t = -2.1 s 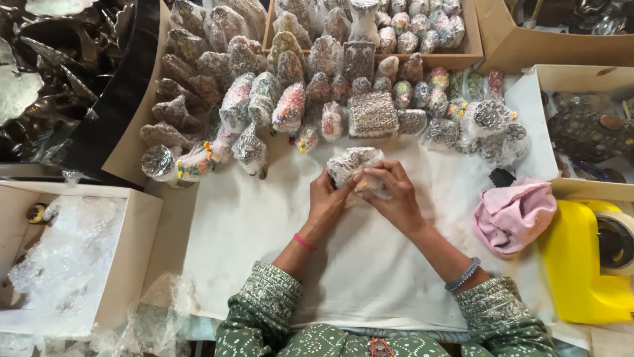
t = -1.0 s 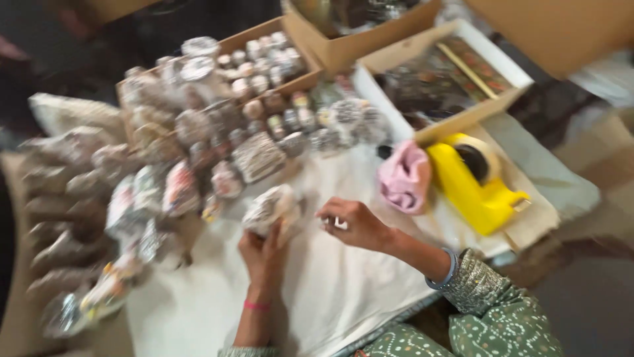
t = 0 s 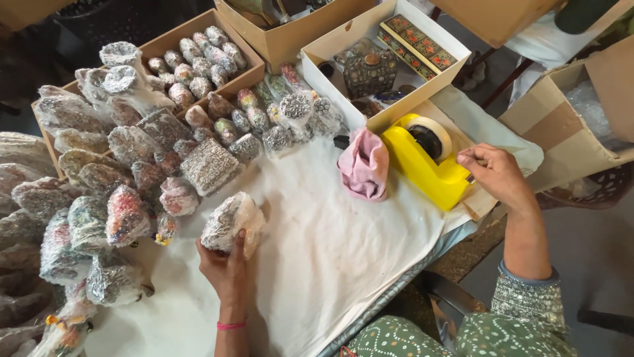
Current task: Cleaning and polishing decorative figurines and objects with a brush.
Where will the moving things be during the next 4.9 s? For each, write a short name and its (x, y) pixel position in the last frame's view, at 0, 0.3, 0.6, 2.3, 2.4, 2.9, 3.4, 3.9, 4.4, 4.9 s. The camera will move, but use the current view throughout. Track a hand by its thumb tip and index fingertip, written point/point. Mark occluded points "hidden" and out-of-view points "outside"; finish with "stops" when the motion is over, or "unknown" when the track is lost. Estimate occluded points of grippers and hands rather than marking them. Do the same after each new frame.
bubble-wrapped metal figurine: (233, 223) (232, 223) (232, 224) (216, 237) (220, 236) (212, 228) stops
strip of clear tape: (458, 151) (456, 154) (460, 156) hidden (384, 201) (229, 224) (228, 222) (227, 224) hidden hidden
left hand: (240, 231)/(221, 229) (241, 231)/(220, 229) (239, 232)/(220, 229) (222, 240)/(196, 242) (225, 238)/(194, 239) (223, 238)/(195, 245) (227, 241)/(199, 243) (216, 238)/(202, 237) stops
right hand: (461, 159)/(460, 159) (459, 156)/(461, 158) (464, 157)/(467, 156) (445, 198)/(445, 195) (401, 205)/(397, 198) (240, 224)/(241, 227) (236, 227)/(240, 231) (239, 231)/(239, 232) (239, 238)/(246, 229) (252, 221)/(259, 214)

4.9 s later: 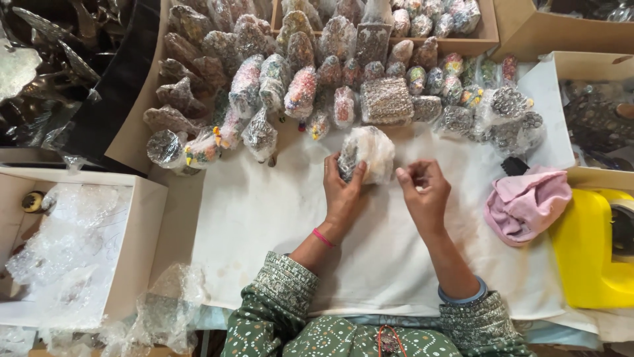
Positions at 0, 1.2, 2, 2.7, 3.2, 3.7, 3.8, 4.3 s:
bubble-wrapped metal figurine: (366, 155) (390, 166) (389, 163) (389, 164) (389, 164) (406, 159) (411, 161) (386, 149)
left hand: (362, 162)/(347, 152) (395, 185)/(370, 144) (387, 187)/(377, 147) (384, 187)/(375, 149) (384, 181)/(375, 152) (364, 161)/(366, 147) (365, 159)/(375, 157) (374, 171)/(372, 150)
right hand: (396, 173)/(407, 171) (401, 169)/(413, 139) (386, 171)/(399, 135) (383, 181)/(395, 137) (379, 177)/(383, 149) (409, 167)/(420, 138) (421, 168)/(428, 138) (403, 175)/(414, 127)

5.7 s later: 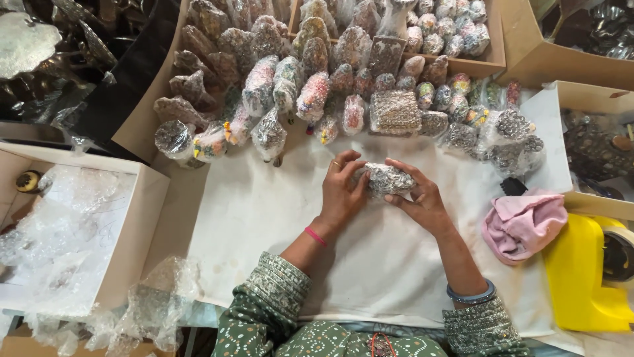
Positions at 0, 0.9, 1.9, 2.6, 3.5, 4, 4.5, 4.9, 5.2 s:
left hand: (368, 174)/(365, 165) (372, 176)/(373, 160) (364, 176)/(365, 170) (367, 172)/(363, 163) (367, 173)/(358, 162) (366, 173)/(361, 164) (366, 171)/(355, 153) (366, 171)/(358, 158) (365, 172)/(359, 161)

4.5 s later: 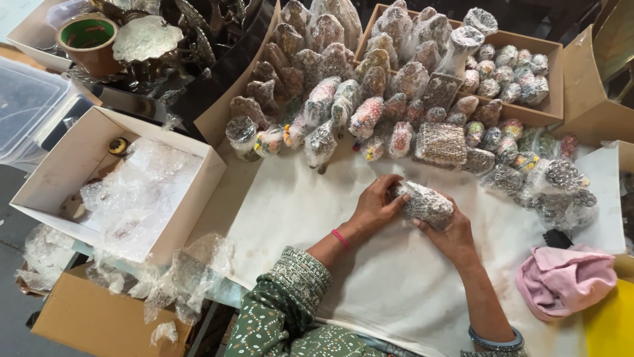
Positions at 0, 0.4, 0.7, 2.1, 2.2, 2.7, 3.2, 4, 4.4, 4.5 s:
bubble-wrapped metal figurine: (426, 203) (426, 203) (427, 205) (378, 196) (365, 189) (347, 165) (348, 164) (345, 156) stops
left hand: (408, 197)/(400, 179) (408, 197)/(402, 184) (406, 198)/(402, 187) (329, 170)/(313, 147) (328, 169)/(308, 141) (324, 161)/(313, 136) (325, 161)/(316, 136) (321, 161)/(313, 135) stops
right hand: (415, 222)/(432, 192) (414, 222)/(433, 193) (413, 224)/(431, 189) (363, 214)/(387, 197) (351, 208)/(376, 189) (335, 180)/(360, 163) (337, 185)/(357, 164) (337, 179)/(359, 154) stops

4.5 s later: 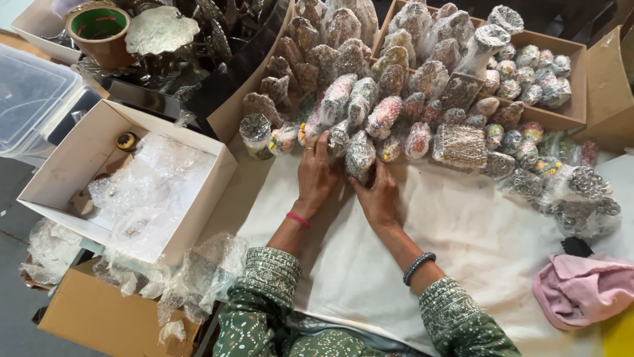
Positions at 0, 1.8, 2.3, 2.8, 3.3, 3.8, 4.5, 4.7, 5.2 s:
right hand: (350, 179)/(375, 154) (401, 218)/(406, 201) (404, 214)/(407, 204) (408, 217)/(412, 207) (472, 269)/(472, 252) outside outside outside outside

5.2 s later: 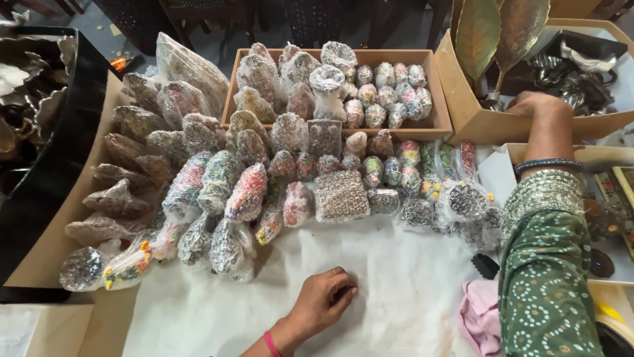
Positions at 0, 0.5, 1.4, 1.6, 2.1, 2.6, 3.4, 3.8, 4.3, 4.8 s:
dark ribbed metal figurine: hidden (514, 97) (516, 95) (525, 86) (478, 102) (365, 258) (351, 280) (352, 282) (354, 283) (346, 286)
pink cloth: (479, 314) (479, 314) (479, 314) (479, 314) (479, 314) (479, 314) (486, 329) outside outside outside
black brush: (484, 266) (484, 266) (484, 266) (484, 266) (484, 266) (484, 266) (484, 266) (484, 266) (480, 302) (357, 278)
left hand: (354, 291)/(353, 289) (355, 291)/(355, 289) (356, 292)/(354, 290) (355, 294)/(354, 292) (356, 280)/(355, 276) (362, 307)/(348, 242) (349, 300)/(346, 273) (351, 302)/(347, 277) (353, 305)/(347, 280) (352, 308)/(347, 288)
right hand: (503, 119)/(511, 112) (525, 98)/(530, 89) (542, 92)/(551, 88) (562, 84)/(561, 77) (532, 88)/(524, 83) (399, 241)/(395, 237) (462, 333)/(476, 306) outside (483, 327)/(495, 298) (355, 313)/(363, 288)

